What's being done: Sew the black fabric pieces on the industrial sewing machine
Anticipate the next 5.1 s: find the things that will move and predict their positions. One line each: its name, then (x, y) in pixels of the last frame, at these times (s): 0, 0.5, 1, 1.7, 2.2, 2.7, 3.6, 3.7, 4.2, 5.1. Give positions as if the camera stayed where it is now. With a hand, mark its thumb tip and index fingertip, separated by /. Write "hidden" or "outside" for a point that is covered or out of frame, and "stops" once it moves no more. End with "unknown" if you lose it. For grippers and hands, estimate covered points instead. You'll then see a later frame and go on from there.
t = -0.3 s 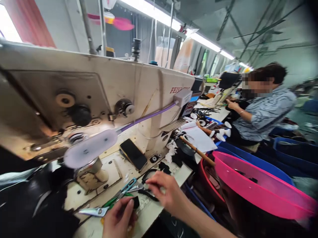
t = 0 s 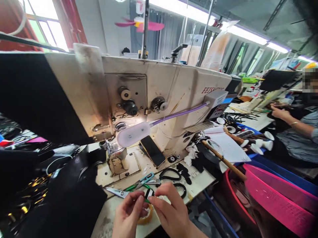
small black fabric tab: (149, 194) (138, 198) (133, 206) (122, 207) (124, 186) (108, 194) (51, 234) (52, 235) (57, 226) (65, 225)
black fabric shoe upper with grey lining: (75, 202) (75, 202) (75, 202) (75, 202) (71, 214) (76, 213) outside outside outside (67, 236)
left hand: (145, 196)/(144, 195) (138, 206)/(141, 207) (129, 210)/(133, 216) (118, 212)/(118, 215) outside outside/(54, 207) outside/(66, 222) outside/(66, 224) outside/(67, 225) outside/(61, 235)
right hand: (156, 199)/(148, 200) (144, 201)/(138, 204) (138, 203)/(133, 211) (134, 211)/(125, 209) (122, 192)/(127, 187) (101, 203)/(112, 192) (42, 237)/(68, 218) outside/(67, 217) (48, 237)/(67, 220) (57, 230)/(70, 226)

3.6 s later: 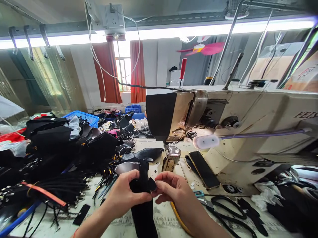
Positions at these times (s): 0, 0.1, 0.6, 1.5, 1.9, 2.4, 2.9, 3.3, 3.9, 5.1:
black fabric shoe upper with grey lining: (141, 198) (142, 199) (143, 197) (145, 197) (145, 198) (145, 199) (145, 196) (144, 205) (148, 208) (162, 192)
left hand: (151, 195)/(150, 185) (152, 196)/(150, 187) (152, 198)/(150, 188) (153, 199)/(147, 191) (155, 200)/(150, 190) (152, 190)/(148, 188) (155, 195)/(152, 198) (146, 209)/(143, 206) (146, 209)/(147, 210) (165, 194)/(160, 183)
right hand: (153, 182)/(155, 182) (154, 183)/(153, 182) (155, 184)/(155, 184) (151, 185)/(153, 189) (152, 185)/(154, 188) (152, 186)/(154, 189) (156, 196)/(150, 182) (151, 209)/(156, 208) (156, 205)/(154, 203) (170, 185)/(171, 179)

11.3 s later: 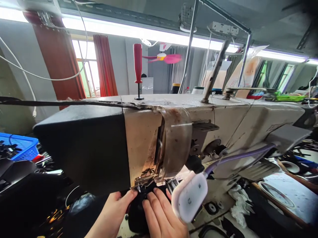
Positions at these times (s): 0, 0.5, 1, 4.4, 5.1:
black fabric shoe upper with grey lining: (142, 210) (146, 209) (149, 203) (125, 198) outside
teal thread snips: hidden hidden (185, 235) hidden outside
left hand: (137, 188)/(130, 200) (137, 189)/(132, 210) (138, 190)/(133, 209) (103, 193)/(93, 198) outside
right hand: (150, 210)/(143, 200) (153, 211)/(146, 195) (152, 206)/(144, 199) (160, 196)/(147, 182) outside

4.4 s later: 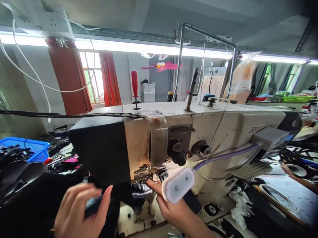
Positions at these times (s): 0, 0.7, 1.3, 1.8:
black fabric shoe upper with grey lining: (127, 195) outside outside outside
left hand: (107, 187)/(99, 192) outside outside outside
right hand: (158, 194)/(146, 182) outside outside outside

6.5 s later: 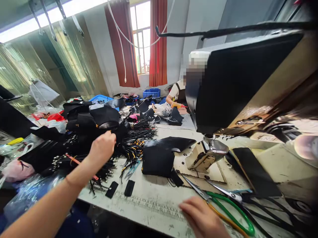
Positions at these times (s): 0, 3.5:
right hand: (174, 209)/(165, 209) outside

